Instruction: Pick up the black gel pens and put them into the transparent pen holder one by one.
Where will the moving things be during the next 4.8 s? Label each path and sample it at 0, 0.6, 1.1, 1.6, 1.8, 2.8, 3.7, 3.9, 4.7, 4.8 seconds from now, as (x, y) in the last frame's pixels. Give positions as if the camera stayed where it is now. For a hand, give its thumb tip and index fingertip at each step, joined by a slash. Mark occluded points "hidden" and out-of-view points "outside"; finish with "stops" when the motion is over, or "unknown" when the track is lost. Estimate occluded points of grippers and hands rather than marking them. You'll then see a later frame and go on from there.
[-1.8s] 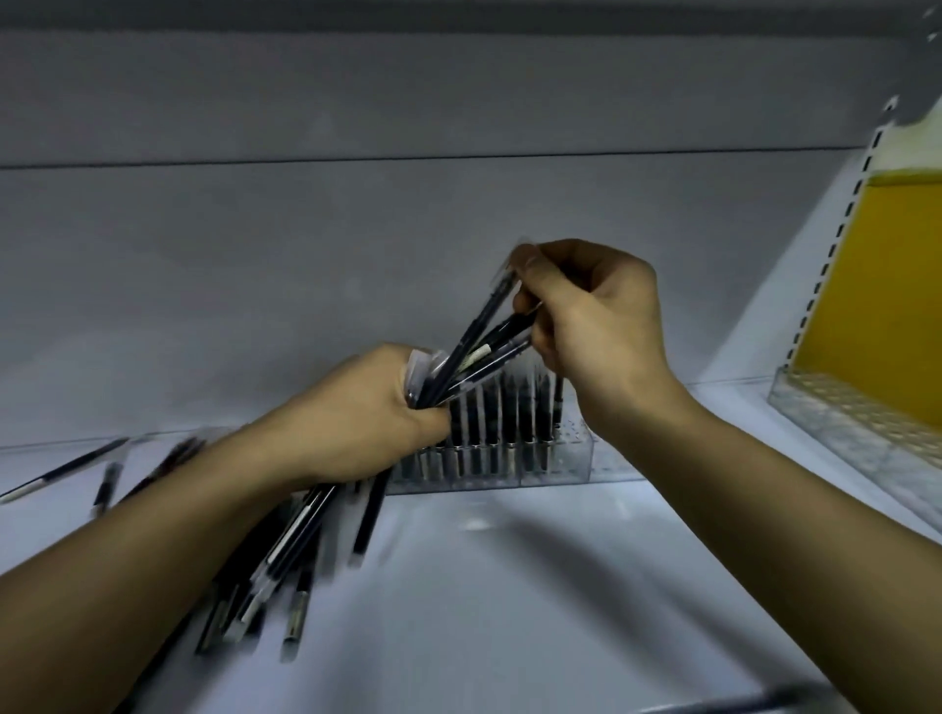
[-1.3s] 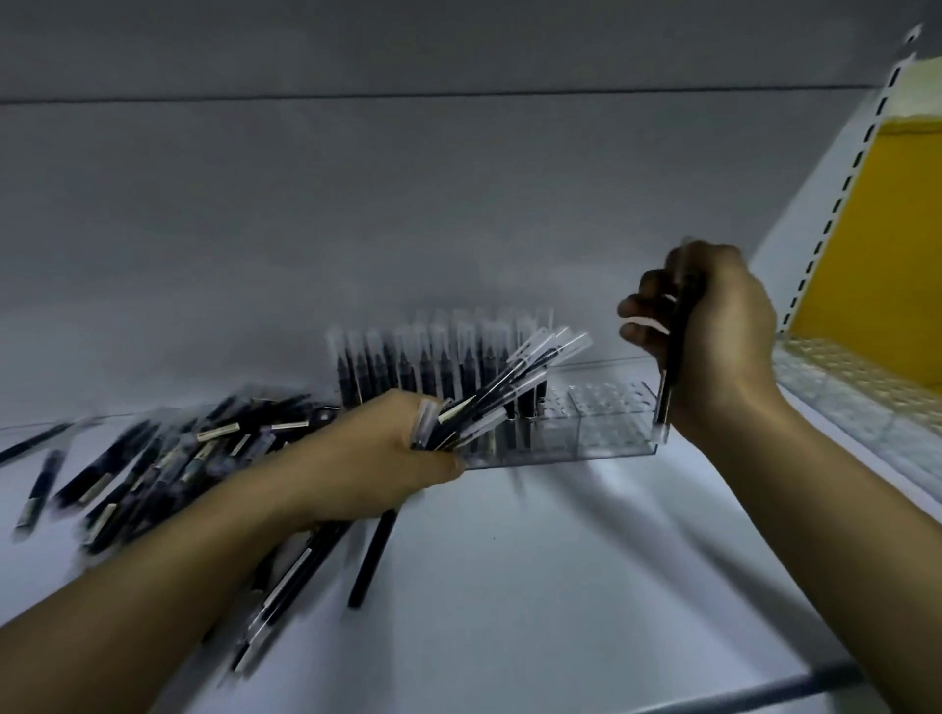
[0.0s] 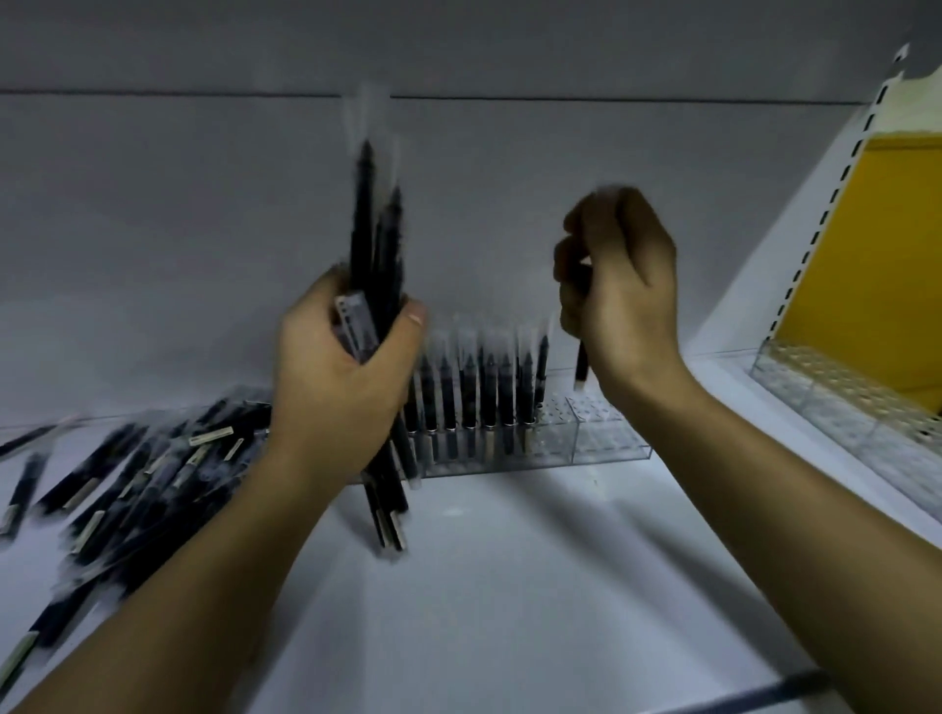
bunch of black gel pens: (374, 331) (390, 318) (415, 340) (394, 395) (393, 375) (391, 353) (389, 391) (382, 397) (416, 422) (422, 425)
black gel pen: (589, 302) (574, 338) (545, 374) (542, 386) (545, 381) (545, 381) hidden hidden hidden hidden
black gel pen: hidden hidden hidden hidden hidden (625, 320) (572, 357) (556, 378) hidden hidden
black gel pen: hidden hidden hidden hidden hidden hidden (449, 303) (412, 292) (500, 325) (523, 336)
left hand: (419, 300)/(401, 325) (436, 295)/(419, 304) (457, 332)/(433, 352) (421, 368)/(428, 378) (439, 344)/(439, 343) (434, 335)/(423, 344) (425, 359)/(418, 380) (409, 356)/(411, 377) (456, 385)/(436, 422) (470, 394)/(446, 428)
right hand: (595, 201)/(568, 233) (586, 277)/(569, 280) (534, 331)/(538, 291) (528, 348)/(529, 310) (551, 317)/(558, 284) (670, 247)/(671, 256) (572, 299)/(591, 290) (546, 326)/(565, 317) (531, 317)/(542, 287) (561, 298)/(544, 291)

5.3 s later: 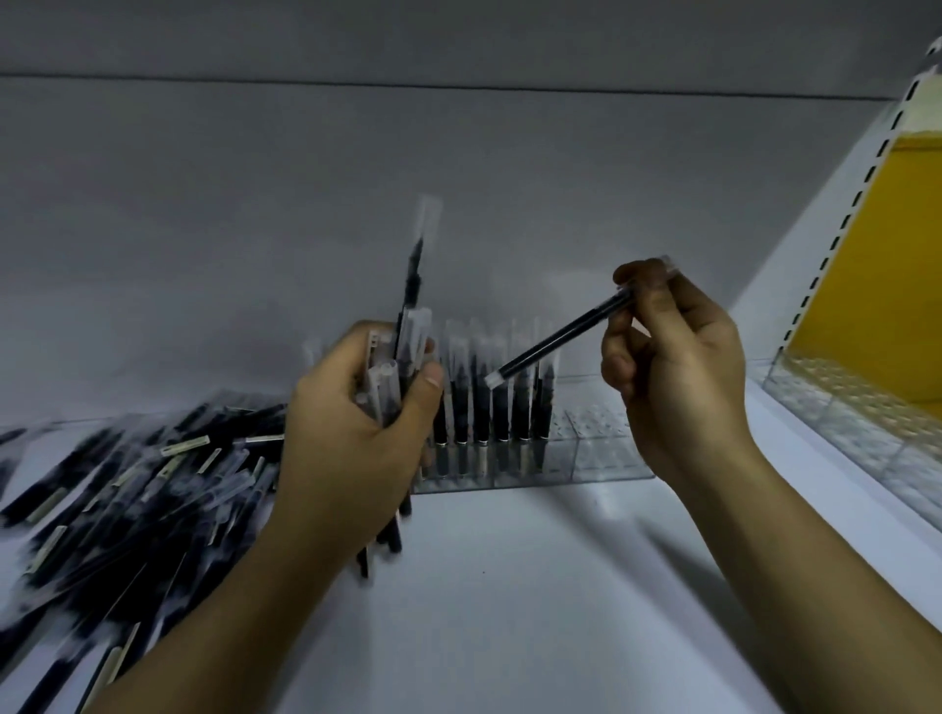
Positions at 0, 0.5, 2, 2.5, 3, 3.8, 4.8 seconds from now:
bunch of black gel pens: (391, 412) (385, 415) (410, 445) (422, 449) (433, 451) (400, 445) (394, 432)
black gel pen: (578, 325) (614, 333) (560, 377) (559, 389) hidden hidden hidden
black gel pen: (414, 287) (418, 320) (452, 369) (470, 375) (482, 387) (585, 341) (546, 379)
left hand: (434, 365)/(431, 373) (412, 384)/(409, 391) (451, 418)/(439, 442) (468, 434)/(458, 450) (472, 445)/(455, 468) (451, 427)/(435, 441) (450, 403)/(434, 441)
right hand: (642, 266)/(614, 283) (672, 270)/(647, 296) (556, 323)/(554, 336) (624, 309)/(592, 338) (510, 352)/(509, 332) (634, 292)/(634, 264) (567, 336)/(559, 303)

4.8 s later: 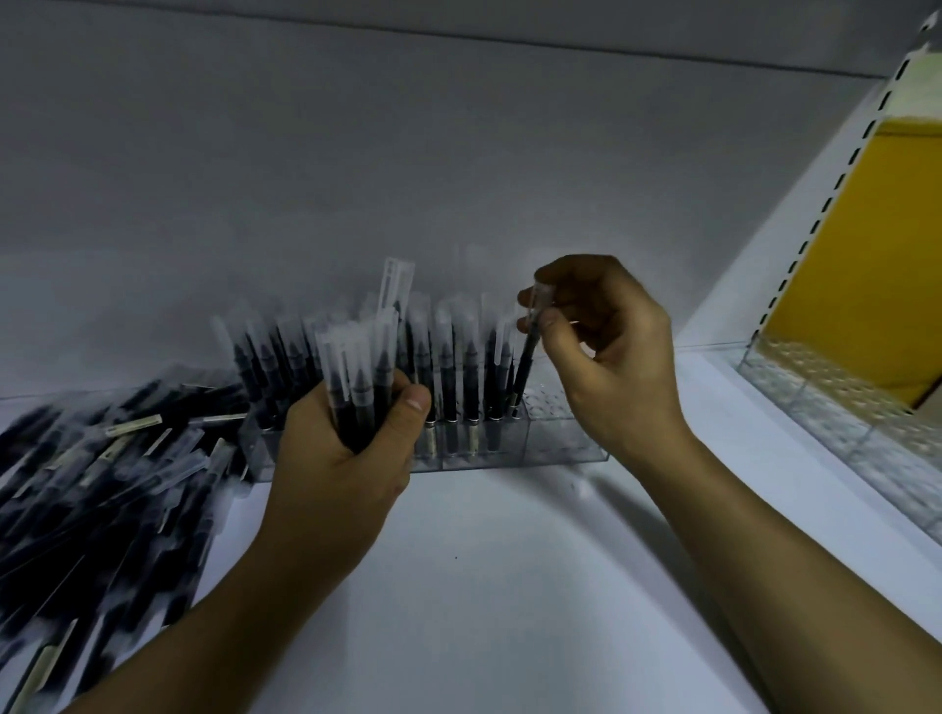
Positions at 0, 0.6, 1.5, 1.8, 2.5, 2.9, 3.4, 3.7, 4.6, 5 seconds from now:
bunch of black gel pens: (362, 412) (398, 431) (391, 429) (390, 424) (394, 424) (395, 431) (409, 435) (397, 430) (409, 428) (411, 426)
black gel pen: (527, 358) (514, 372) hidden hidden hidden hidden hidden hidden hidden hidden
black gel pen: hidden hidden (572, 344) (575, 330) (530, 365) (518, 379) hidden hidden hidden hidden
black gel pen: hidden hidden hidden hidden hidden hidden (470, 388) (510, 355) (587, 309) (547, 341)
left hand: (424, 381)/(406, 422) (441, 414)/(428, 461) (428, 406)/(418, 451) (424, 417)/(424, 441) (426, 423)/(421, 442) (429, 415)/(433, 435) (459, 423)/(467, 437) (446, 417)/(446, 436) (444, 416)/(456, 419) (435, 421)/(458, 408)
right hand: (549, 313)/(543, 277) (534, 326)/(535, 289) (587, 285)/(586, 280) (594, 273)/(604, 264) (513, 332)/(553, 291) (518, 322)/(539, 300) (500, 340)/(484, 319) (516, 333)/(528, 284) (601, 282)/(607, 251) (550, 313)/(552, 274)

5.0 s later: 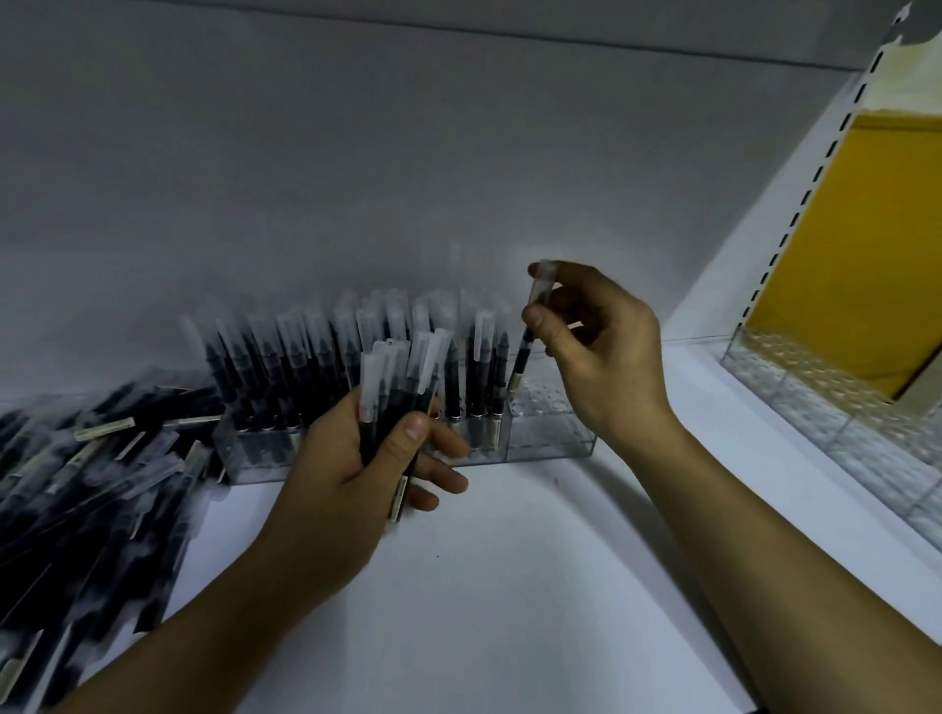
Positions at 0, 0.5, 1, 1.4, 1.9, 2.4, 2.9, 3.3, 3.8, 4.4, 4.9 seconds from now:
bunch of black gel pens: (390, 424) (387, 416) (382, 419) (372, 421) (377, 425) (378, 426) (384, 436) (390, 444) (371, 440) (378, 427) (379, 426)
black gel pen: (528, 336) (512, 355) hidden hidden hidden hidden hidden hidden hidden hidden hidden
black gel pen: hidden hidden (443, 397) (557, 340) (567, 323) (527, 354) (514, 369) hidden hidden hidden hidden
black gel pen: hidden hidden hidden hidden hidden hidden hidden (437, 409) (495, 360) (559, 335) (520, 376)
left hand: (414, 418)/(439, 405) (412, 410)/(435, 401) (410, 406)/(437, 396) (401, 402)/(424, 412) (404, 409)/(425, 425) (410, 413)/(429, 427) (412, 420)/(446, 433) (432, 425)/(437, 466) (410, 415)/(436, 428) (394, 439)/(422, 437) (395, 437)/(419, 445)
right hand: (532, 308)/(534, 268) (528, 310)/(537, 268) (474, 340)/(476, 334) (577, 280)/(575, 278) (597, 266)/(596, 269) (529, 306)/(542, 288) (534, 303)/(547, 283) (448, 375)/(435, 359) (532, 292)/(533, 282) (576, 274)/(582, 273) (507, 334)/(524, 320)

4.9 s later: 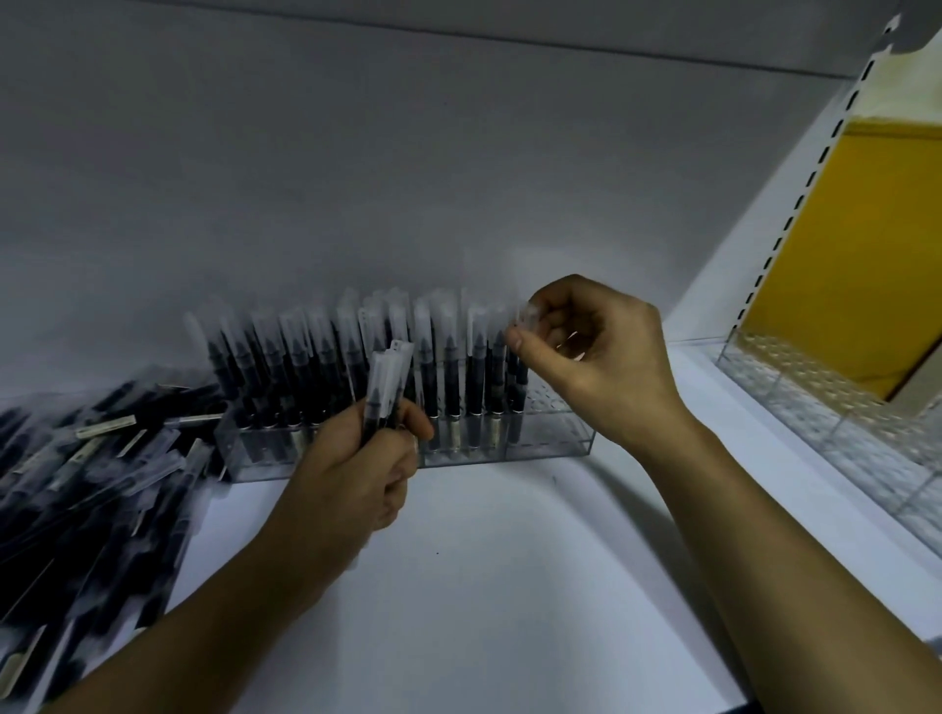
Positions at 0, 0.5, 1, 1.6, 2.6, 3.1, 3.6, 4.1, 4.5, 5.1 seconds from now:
bunch of black gel pens: (380, 424) (394, 444) (382, 445) (401, 426) (418, 419) (414, 419) hidden hidden hidden hidden
black gel pen: hidden (416, 421) (497, 362) (613, 300) (541, 345) hidden hidden hidden hidden hidden
black gel pen: hidden hidden hidden hidden (443, 398) (444, 394) (494, 363) (596, 313) (558, 336) (539, 372)
black gel pen: hidden hidden hidden hidden (402, 408) (402, 409) (393, 411) (433, 416) (443, 419) (445, 423)
left hand: (395, 436)/(420, 443) (436, 471)/(453, 472) (418, 437)/(441, 453) (429, 444)/(453, 435) (429, 427)/(468, 411) (432, 427)/(465, 427) (416, 415)/(451, 408) (410, 439)/(465, 443) (440, 448)/(471, 415) (448, 450)/(470, 426)
right hand: (507, 334)/(523, 320) (444, 373)/(431, 361) (542, 292)/(526, 291) (671, 241)/(647, 240) (558, 297)/(545, 282) (511, 318)/(504, 308) (541, 295)/(534, 284) (637, 251)/(623, 240) (578, 279)/(570, 259) (539, 323)/(542, 268)

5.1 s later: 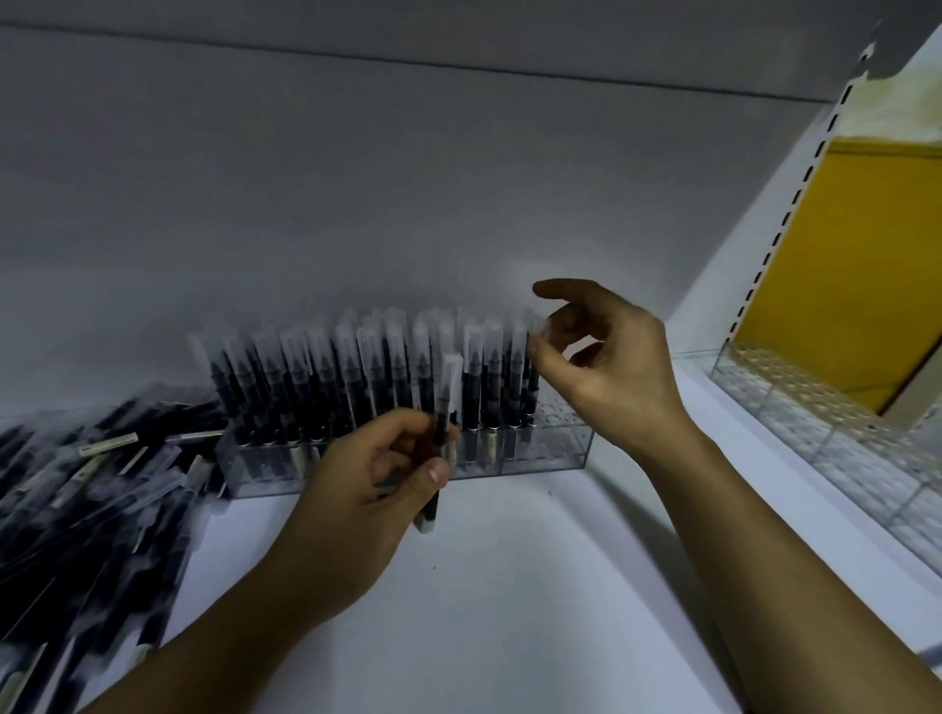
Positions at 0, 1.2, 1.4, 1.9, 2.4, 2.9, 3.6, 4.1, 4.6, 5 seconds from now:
black gel pen: (440, 439) (573, 341) (549, 361) (537, 385) (532, 399) hidden hidden hidden hidden hidden
left hand: (443, 465)/(463, 441) (484, 540)/(494, 484) (481, 542)/(494, 488) (478, 544)/(496, 483) (438, 573)/(461, 486) outside/(21, 562) outside (20, 494)/outside outside outside
right hand: (531, 340)/(534, 286) (599, 284)/(582, 277) (562, 313)/(558, 278) (541, 339)/(533, 309) (523, 343)/(521, 322) (206, 470)/(195, 457) (50, 503)/(57, 496) (48, 517)/(59, 509) (54, 518)/(63, 509) (112, 446)/(94, 444)

